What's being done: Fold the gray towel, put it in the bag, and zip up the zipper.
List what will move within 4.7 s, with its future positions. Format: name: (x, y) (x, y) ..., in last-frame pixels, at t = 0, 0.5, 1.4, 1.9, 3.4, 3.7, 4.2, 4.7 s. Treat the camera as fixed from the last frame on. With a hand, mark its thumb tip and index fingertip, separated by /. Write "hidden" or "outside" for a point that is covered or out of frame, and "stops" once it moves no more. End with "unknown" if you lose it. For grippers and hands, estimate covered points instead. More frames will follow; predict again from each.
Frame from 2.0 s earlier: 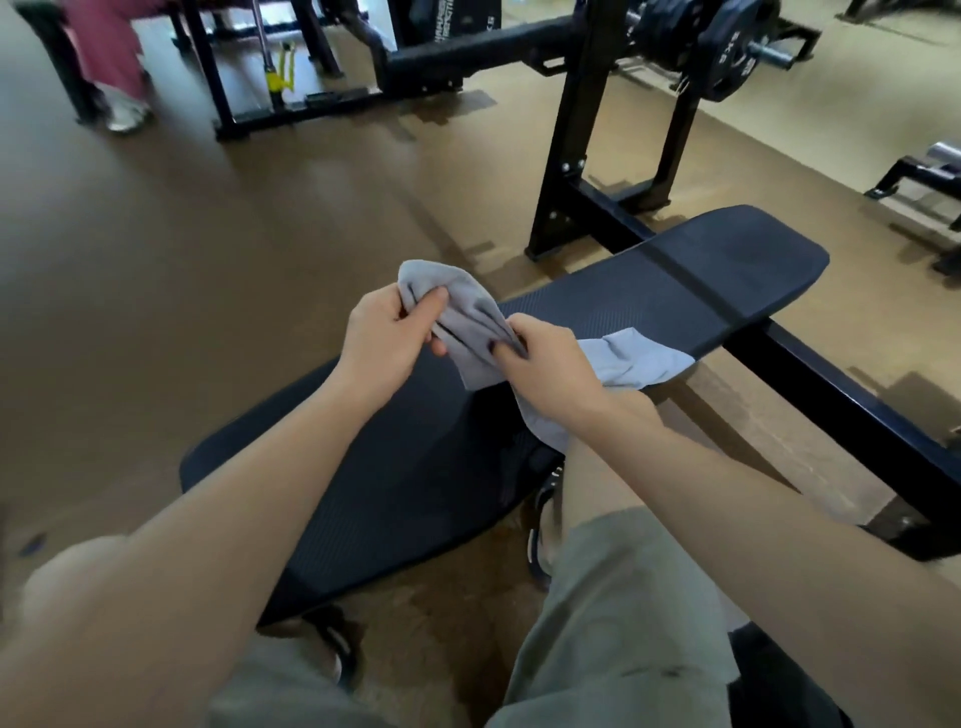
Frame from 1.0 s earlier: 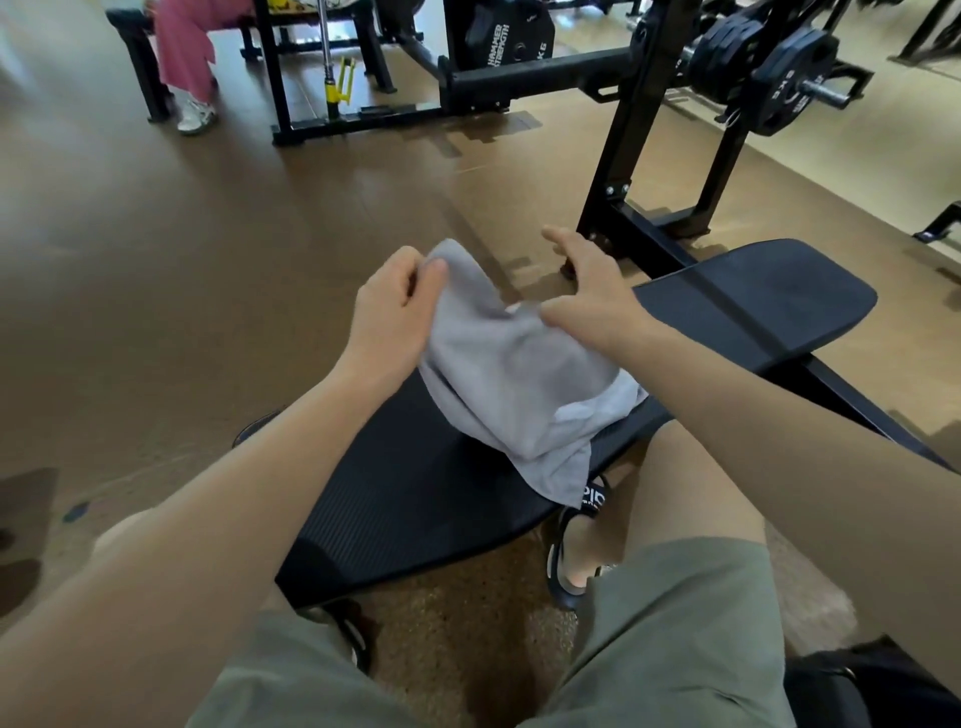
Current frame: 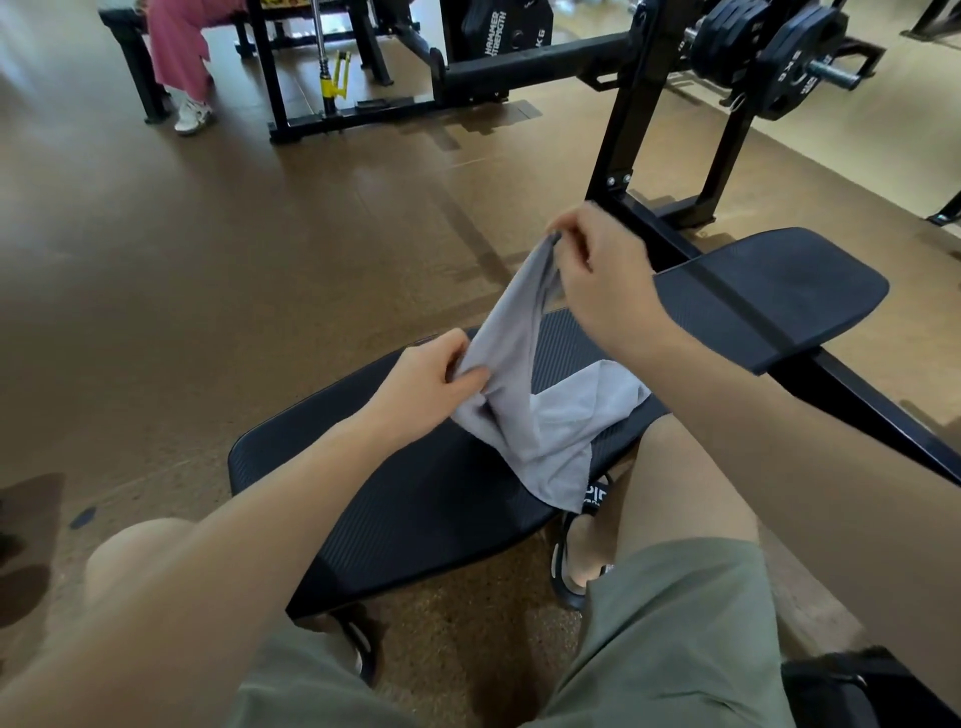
gray towel: (529, 398) (445, 348) (441, 413) (442, 397) (480, 376) (472, 357) (496, 348) (450, 375)
left hand: (485, 368)/(462, 378) (407, 274)/(388, 298) (447, 320)/(425, 322) (427, 314)/(410, 322) (417, 350)/(415, 367) (396, 340)/(381, 347) (380, 387)/(360, 415) (372, 312)/(374, 321)
right hand: (565, 239)/(547, 242) (617, 287)/(607, 294) (463, 352)/(461, 327) (487, 373)/(494, 368) (521, 240)/(518, 222) (566, 216)/(567, 209) (588, 217)/(590, 212) (611, 282)/(612, 278)

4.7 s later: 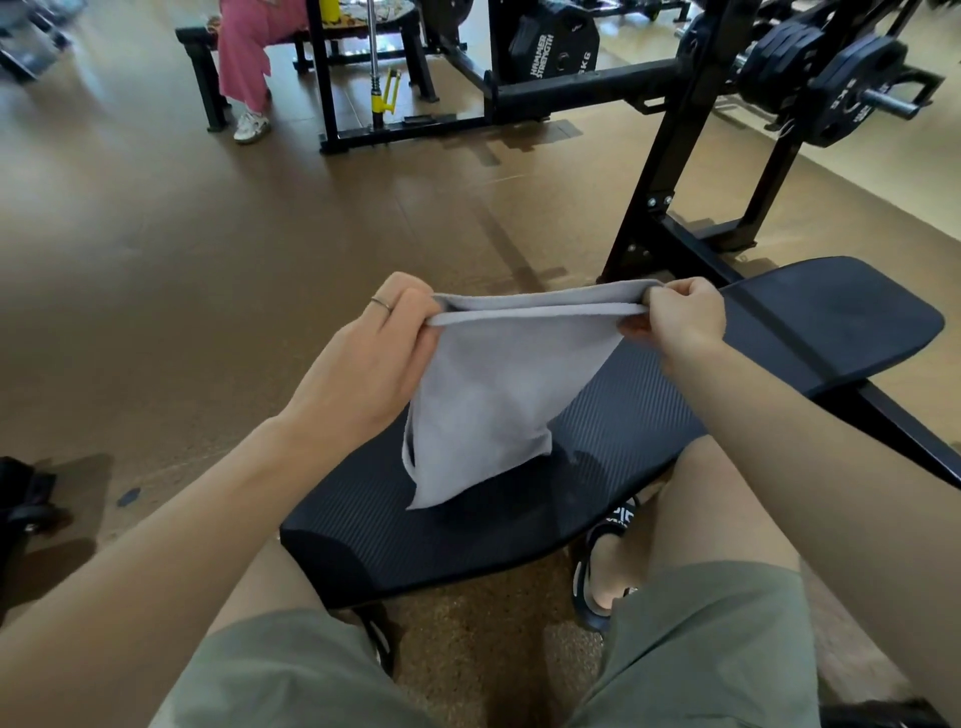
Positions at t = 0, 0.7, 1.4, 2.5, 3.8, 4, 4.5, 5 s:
gray towel: (495, 383) (478, 421) (498, 415) (534, 370) (476, 323) (453, 268) (470, 428) (477, 440)
left hand: (432, 319)/(432, 327) (473, 319)/(460, 309) (464, 368)/(461, 364) (493, 405)/(484, 400) (339, 245)/(352, 252) (293, 208)/(309, 206) (384, 533)/(383, 535) (393, 569)/(391, 557)
right hand: (656, 302)/(657, 298) (501, 334)/(494, 334) (518, 311)/(498, 312) (567, 243)/(545, 242) (614, 225)/(600, 234) (602, 191)/(591, 198) (602, 476)/(596, 474) (625, 513)/(607, 498)

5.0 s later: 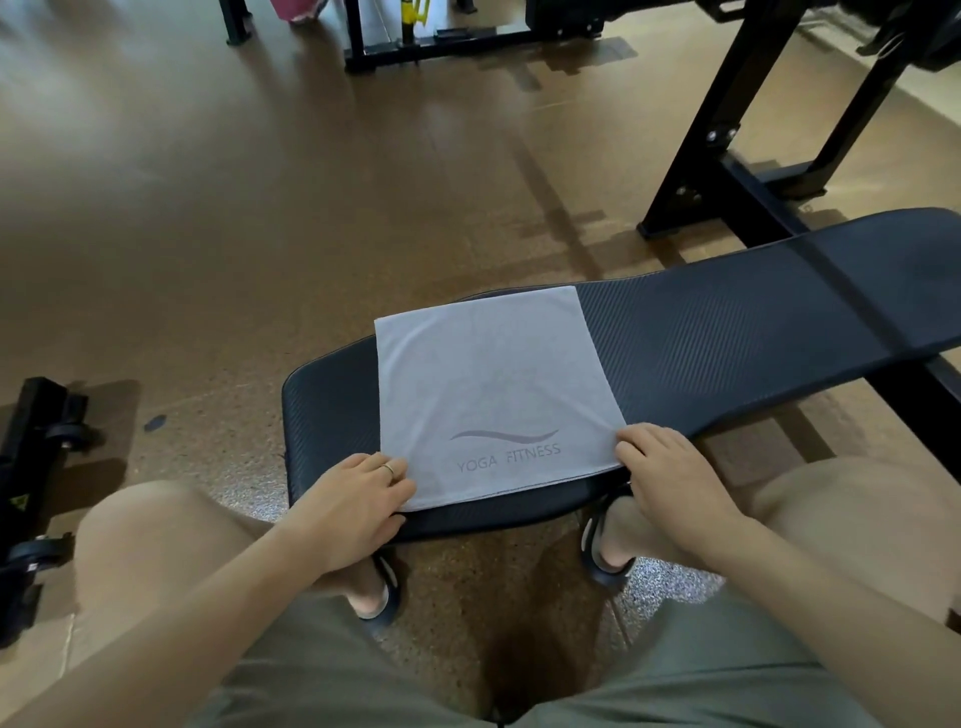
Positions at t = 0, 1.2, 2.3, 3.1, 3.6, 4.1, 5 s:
gray towel: (493, 395) (491, 397) (486, 406) (468, 397) (445, 415) (440, 415) (429, 415)
left hand: (398, 519)/(396, 508) (434, 389)/(412, 348) (646, 465)/(627, 435) (487, 465)/(482, 490) (403, 494)/(395, 526) (395, 488)/(388, 521) (363, 487)/(355, 504)
right hand: (645, 481)/(627, 465) (532, 399)/(542, 359) (573, 295)/(572, 293) (519, 261)/(518, 256) (405, 312)/(401, 318) (401, 310)/(404, 316) (406, 303)/(408, 310)

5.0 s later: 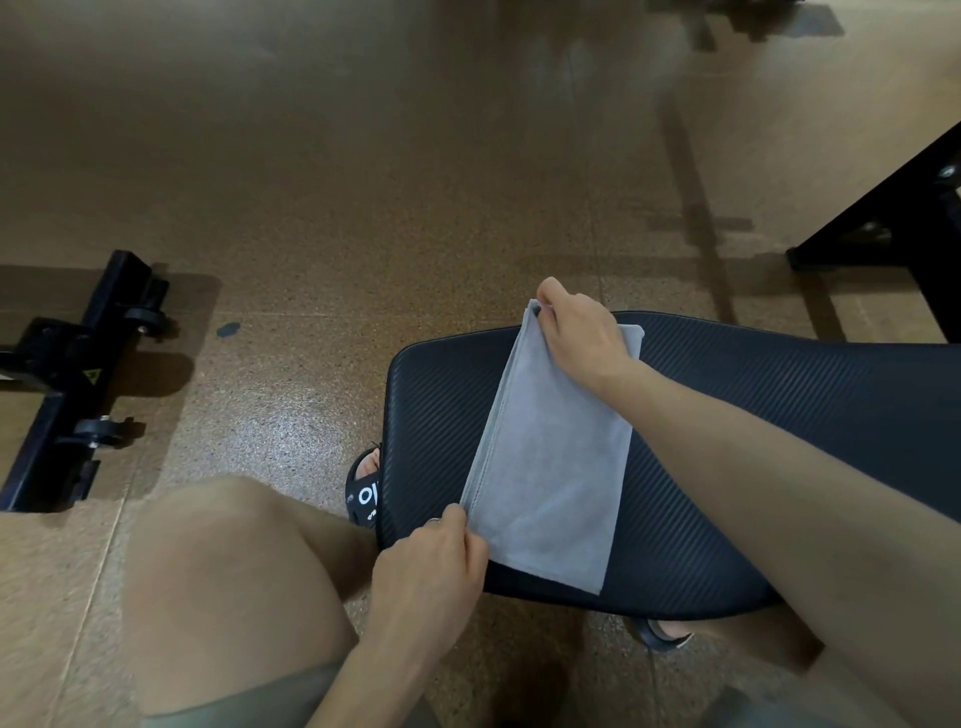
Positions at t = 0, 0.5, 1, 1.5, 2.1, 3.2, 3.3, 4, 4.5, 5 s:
gray towel: (553, 450) (544, 450) (543, 449) (552, 431) (552, 431) (553, 447) (553, 448) (557, 457) (564, 473) (562, 471)
left hand: (468, 522)/(459, 545) (453, 523)/(445, 538) (452, 506)/(446, 515) (476, 421)/(479, 420) (468, 412)/(478, 410) (453, 493)/(472, 470) (451, 494)/(472, 481) (470, 596)/(478, 540) (449, 563)/(472, 568) (438, 552)/(466, 563)
right hand: (553, 303)/(553, 312) (547, 310)/(547, 316) (553, 323)/(557, 296) (512, 505)/(542, 441) (502, 580)/(514, 498) (590, 589)/(547, 544) (585, 577)/(549, 548) (594, 603)/(569, 553) (595, 618)/(577, 586) (581, 606)/(568, 573)

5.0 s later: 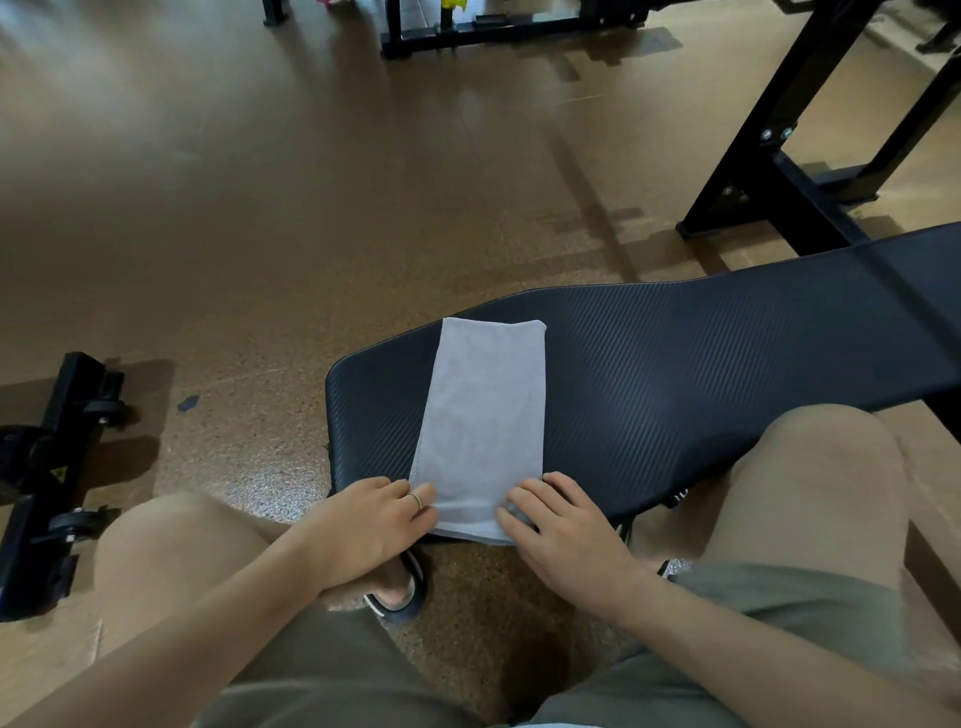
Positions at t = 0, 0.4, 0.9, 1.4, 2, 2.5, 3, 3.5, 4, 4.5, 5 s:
gray towel: (483, 428) (482, 425) (492, 429) (493, 423) (490, 426) (491, 424) (491, 422) (491, 408) (487, 397) (487, 392) (489, 384)
left hand: (392, 519)/(413, 518) (395, 522)/(412, 518) (427, 538)/(446, 526) (456, 451)/(448, 469) (452, 456)/(436, 490) (457, 457)/(439, 457) (463, 490)/(473, 481) (457, 475)/(458, 455) (447, 403)/(437, 405) (470, 453)/(469, 419) (443, 367)/(452, 371)
right hand: (521, 534)/(504, 509) (521, 526)/(504, 508) (540, 508)/(526, 518) (551, 452)/(552, 469) (551, 448)/(553, 468) (556, 449)/(563, 458) (537, 489)/(549, 466) (547, 445)/(547, 441) (540, 384)/(545, 386) (539, 432)/(532, 403) (529, 359)/(531, 358)

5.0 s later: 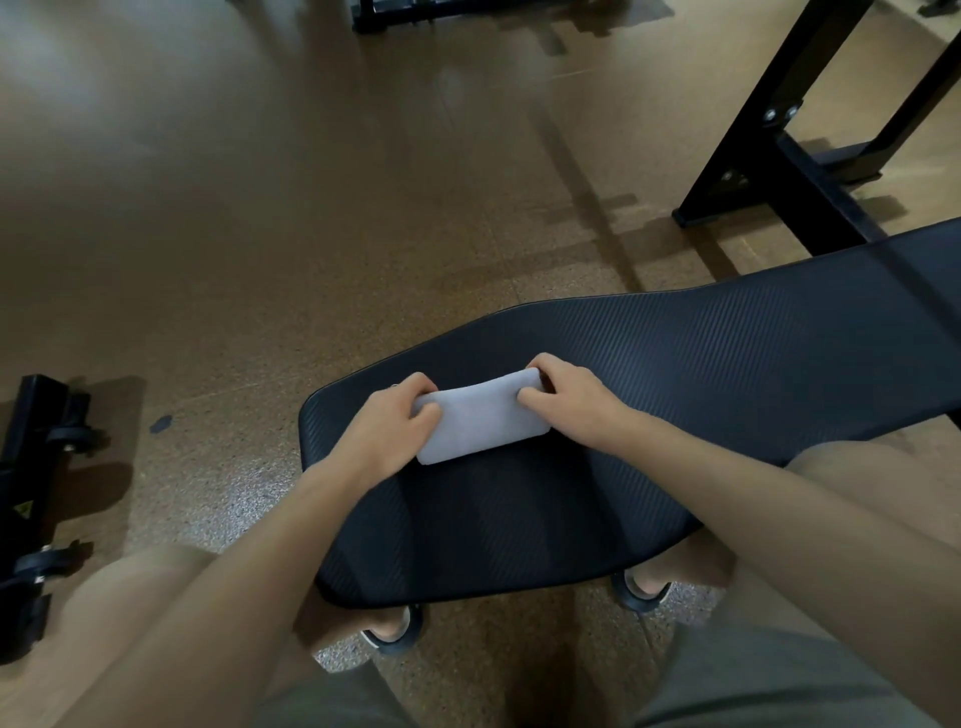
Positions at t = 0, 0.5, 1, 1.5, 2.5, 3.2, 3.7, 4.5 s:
gray towel: (480, 417) (502, 480) (575, 527) outside hidden hidden hidden hidden
left hand: (428, 404)/(438, 407) (469, 476)/(459, 460) (568, 563)/(564, 540) outside outside outside outside outside
right hand: (524, 392)/(525, 389) (544, 448)/(534, 435) (623, 498)/(653, 447) outside outside outside outside outside

